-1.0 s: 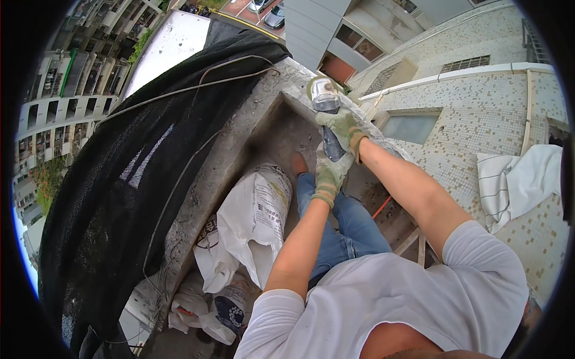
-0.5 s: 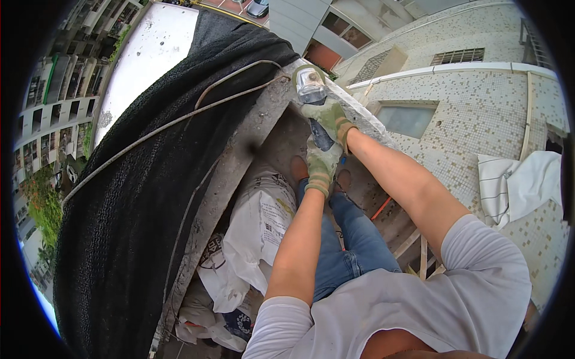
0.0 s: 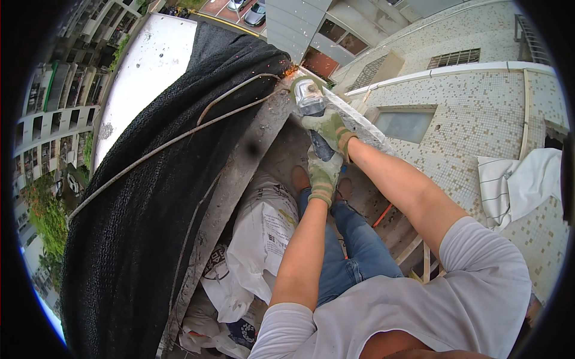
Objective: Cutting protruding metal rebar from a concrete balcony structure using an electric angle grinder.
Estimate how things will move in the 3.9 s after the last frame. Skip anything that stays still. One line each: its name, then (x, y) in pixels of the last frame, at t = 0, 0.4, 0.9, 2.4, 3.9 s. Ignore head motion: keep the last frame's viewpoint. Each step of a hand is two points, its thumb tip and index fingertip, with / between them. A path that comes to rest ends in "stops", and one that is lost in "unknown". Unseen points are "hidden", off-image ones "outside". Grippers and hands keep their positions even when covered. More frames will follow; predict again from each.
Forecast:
angle grinder: (314, 115) (306, 114) (307, 114) (407, 179) (453, 214)
long metal rebar rod: (171, 142) (171, 142) (171, 142) (163, 162) (320, 314)
left hand: (338, 151)/(323, 143) (330, 150)/(321, 143) (330, 150)/(322, 143) (152, 201)/(135, 197) (321, 337)/(315, 334)
right hand: (302, 124)/(309, 118) (298, 122)/(304, 119) (299, 122)/(306, 116) (398, 177)/(398, 176) (444, 218)/(444, 208)

